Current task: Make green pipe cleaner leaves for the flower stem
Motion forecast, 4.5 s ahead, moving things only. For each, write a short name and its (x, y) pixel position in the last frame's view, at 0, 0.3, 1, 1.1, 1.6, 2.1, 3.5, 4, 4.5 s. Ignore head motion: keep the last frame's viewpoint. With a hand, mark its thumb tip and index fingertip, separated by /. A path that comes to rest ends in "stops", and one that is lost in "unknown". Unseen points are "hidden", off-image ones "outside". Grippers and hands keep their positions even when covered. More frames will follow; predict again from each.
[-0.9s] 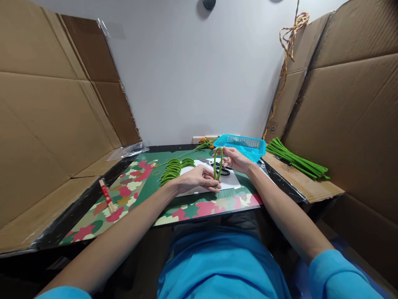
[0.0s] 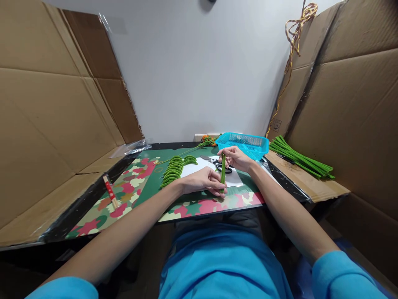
left hand: (226, 188)/(224, 191) (226, 189)/(224, 190) (226, 193)/(225, 195) (226, 195)/(225, 196) (227, 197)/(227, 197) (229, 192)/(228, 195) (227, 196)/(227, 196) stops

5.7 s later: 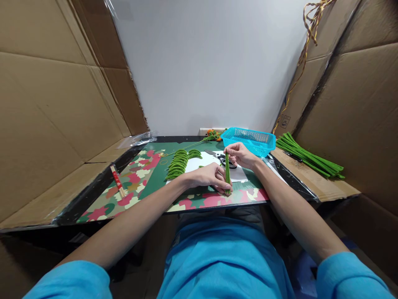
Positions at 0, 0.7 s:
folded green pipe cleaner: (228, 170) (222, 161)
left hand: (232, 189)/(230, 189) (231, 163)/(228, 167)
right hand: (227, 150)/(224, 154) (228, 143)/(226, 144)

